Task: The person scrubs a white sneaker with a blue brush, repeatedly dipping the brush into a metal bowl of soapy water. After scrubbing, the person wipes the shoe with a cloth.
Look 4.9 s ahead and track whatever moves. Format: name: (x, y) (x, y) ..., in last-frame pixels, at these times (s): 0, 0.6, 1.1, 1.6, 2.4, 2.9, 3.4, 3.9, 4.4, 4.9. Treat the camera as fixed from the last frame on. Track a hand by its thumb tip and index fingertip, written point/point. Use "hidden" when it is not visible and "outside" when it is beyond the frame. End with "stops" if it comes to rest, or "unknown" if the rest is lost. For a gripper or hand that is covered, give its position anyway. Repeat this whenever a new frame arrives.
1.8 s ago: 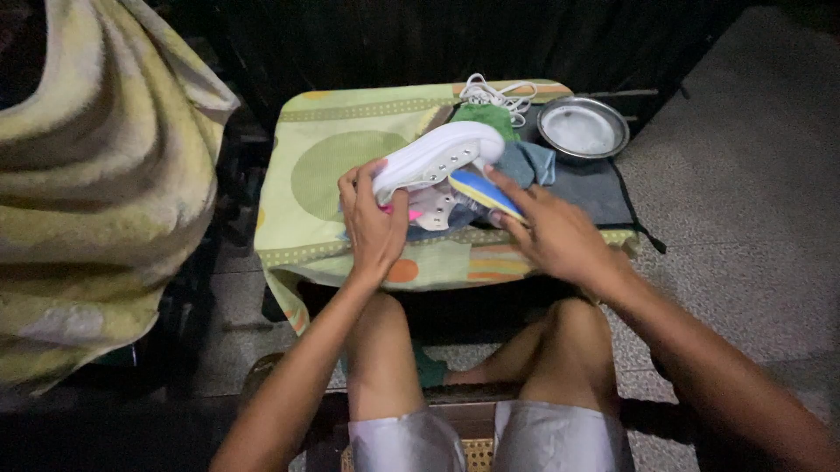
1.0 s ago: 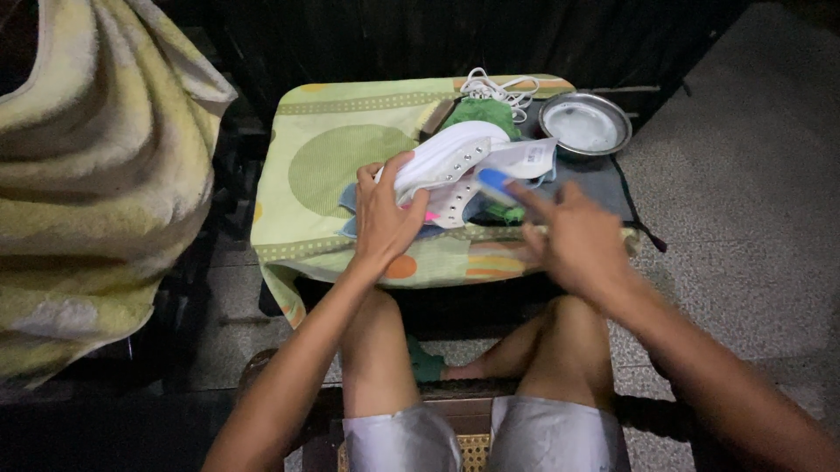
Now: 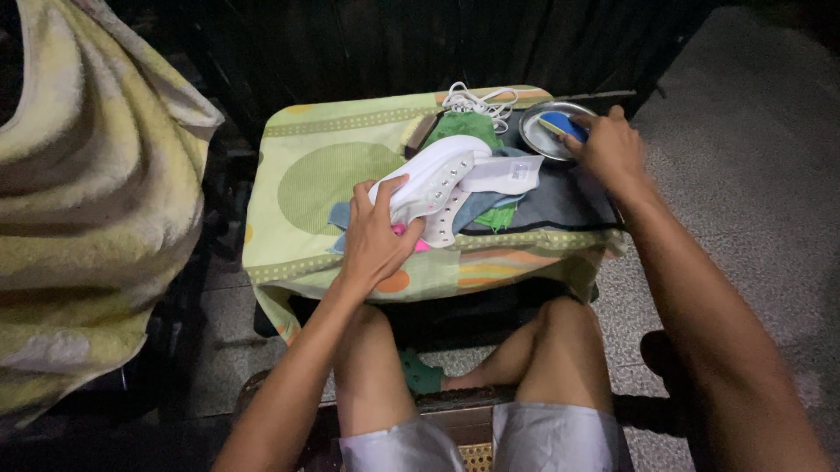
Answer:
blue scrub brush: (567, 128) (588, 111) (465, 235) (486, 201) (477, 228) (472, 221) (481, 204) (456, 242) (460, 242) (581, 119)
left hand: (416, 223)/(403, 179) (420, 237)/(404, 180) (424, 236)/(403, 176) (418, 222)/(405, 184) (401, 190)/(381, 175) (396, 190)/(383, 172) (397, 190)/(383, 174) (399, 190)/(385, 175) (396, 188)/(384, 175) (393, 184)/(381, 172)
right hand: (565, 139)/(570, 117) (587, 133)/(600, 100) (455, 241)/(447, 216) (488, 215)/(474, 182) (473, 240)/(455, 210) (468, 235)/(453, 204) (484, 222)/(474, 188) (444, 250)/(438, 224) (457, 251)/(441, 226) (585, 132)/(597, 114)

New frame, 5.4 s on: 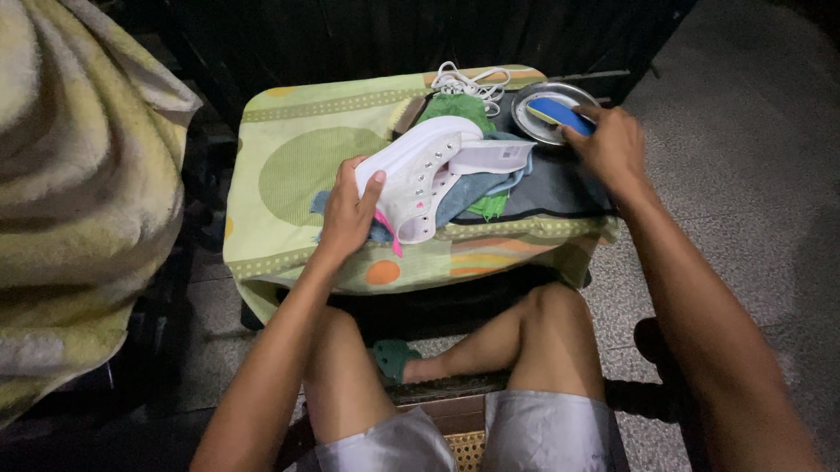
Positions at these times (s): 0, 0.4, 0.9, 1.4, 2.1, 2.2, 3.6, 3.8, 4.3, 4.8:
blue scrub brush: (560, 117) (580, 112) (457, 209) (441, 236) (443, 241) (454, 235) (470, 199) (473, 195) (452, 238) (470, 211)
right hand: (570, 128)/(579, 111) (580, 134)/(596, 106) (454, 227)/(448, 200) (437, 246)/(429, 217) (434, 251)/(426, 224) (444, 232)/(437, 208) (473, 215)/(460, 184) (475, 210)/(468, 182) (461, 249)/(448, 222) (479, 230)/(465, 202)

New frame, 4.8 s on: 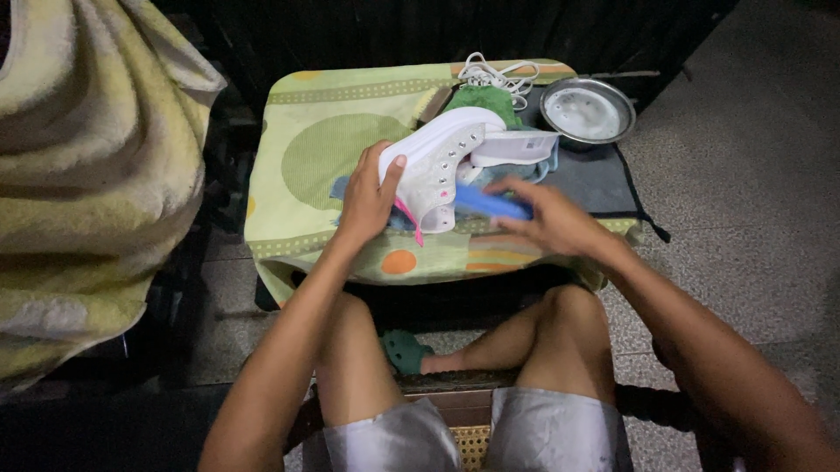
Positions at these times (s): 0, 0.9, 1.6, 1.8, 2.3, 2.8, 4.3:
blue scrub brush: (492, 203) (491, 187) (487, 190) (486, 206) (485, 212) (493, 191) (604, 98)
left hand: (400, 159)/(394, 146) (405, 166)/(393, 153) (411, 170)/(392, 157) (410, 169)/(391, 158) (408, 167)/(391, 157) (406, 167)/(391, 156) (384, 155)/(375, 148)
right hand: (500, 223)/(487, 193) (491, 208)/(491, 179) (485, 213)/(483, 181) (481, 213)/(477, 186) (474, 218)/(471, 200) (490, 205)/(484, 177) (607, 114)/(622, 97)

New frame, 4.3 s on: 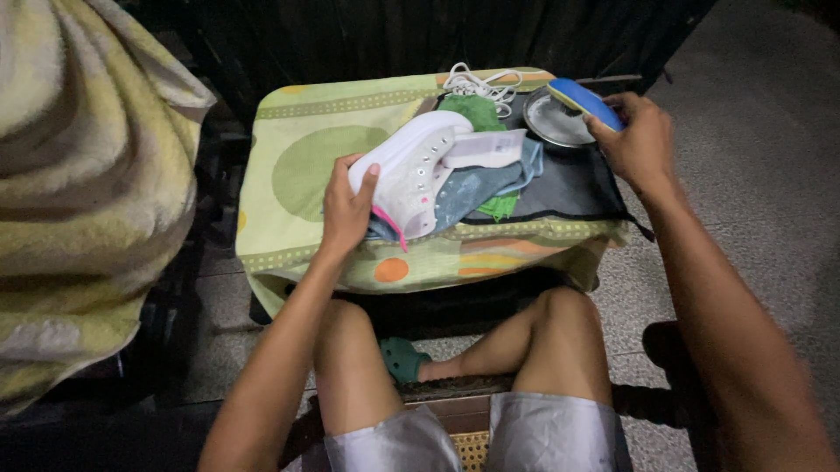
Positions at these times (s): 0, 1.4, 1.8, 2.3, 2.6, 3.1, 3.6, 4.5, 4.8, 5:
blue scrub brush: (584, 105) (469, 174) (451, 224) (471, 186) (467, 198) (473, 183) (445, 229) (438, 233) (457, 199) (459, 211)
right hand: (588, 120)/(602, 103) (470, 189)/(462, 156) (453, 235)/(432, 208) (474, 203)/(460, 172) (466, 215)/(452, 184) (475, 204)/(462, 173) (438, 239)/(429, 210) (426, 240)/(424, 211) (453, 219)/(449, 186) (448, 219)/(445, 192)

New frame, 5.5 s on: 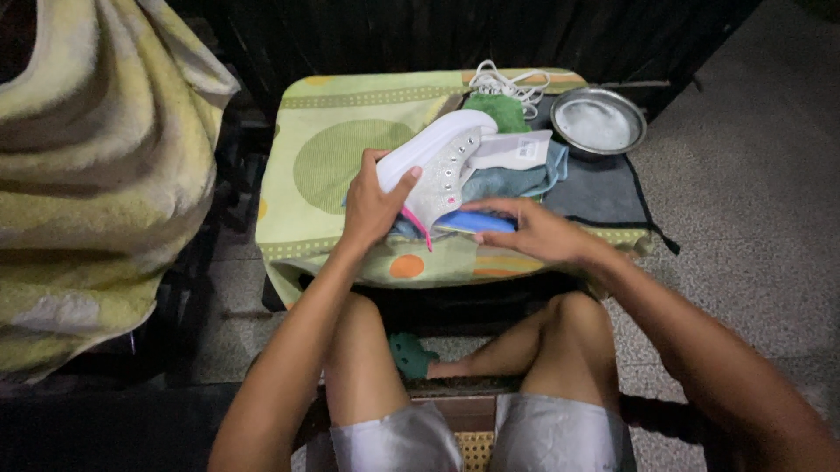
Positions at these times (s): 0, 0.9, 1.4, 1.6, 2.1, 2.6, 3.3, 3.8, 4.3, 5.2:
blue scrub brush: (474, 223) (495, 186) (500, 202) (496, 209) (500, 182) (498, 178) (481, 204) (488, 187) (472, 219) (480, 215)
right hand: (473, 233)/(457, 200) (497, 204)/(487, 173) (505, 212)/(484, 185) (499, 217)/(479, 188) (507, 203)/(498, 169) (506, 200)/(495, 162) (474, 217)/(468, 186) (489, 208)/(486, 175) (466, 230)/(459, 196) (472, 226)/(461, 195)

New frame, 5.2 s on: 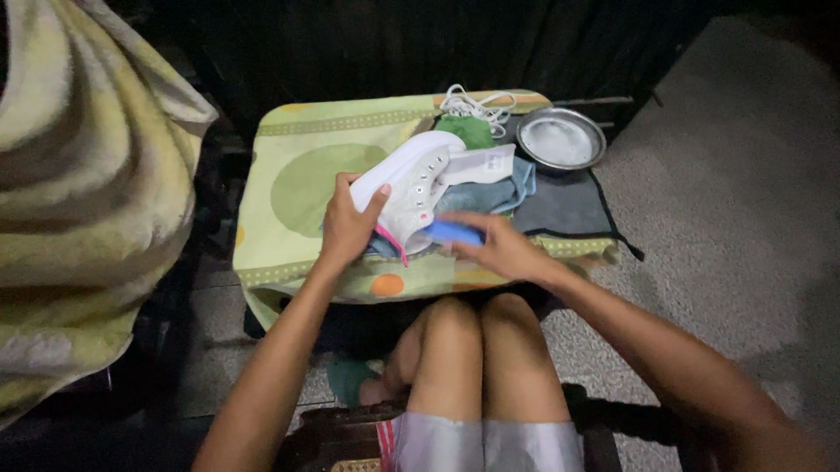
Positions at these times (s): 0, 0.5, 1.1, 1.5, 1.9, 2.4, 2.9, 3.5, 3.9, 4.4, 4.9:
blue scrub brush: (454, 233) (451, 235) (467, 205) (523, 141) (573, 138) (579, 128) (451, 208) (453, 205) (442, 230) (457, 208) (438, 240)
right hand: (447, 244)/(435, 215) (456, 247)/(439, 217) (470, 219)/(459, 189) (539, 160)/(546, 137) (577, 152)/(594, 138) (585, 143)/(598, 129) (451, 217)/(451, 201) (446, 222)/(444, 198) (432, 237)/(432, 214) (455, 219)/(450, 193) (424, 244)/(421, 224)

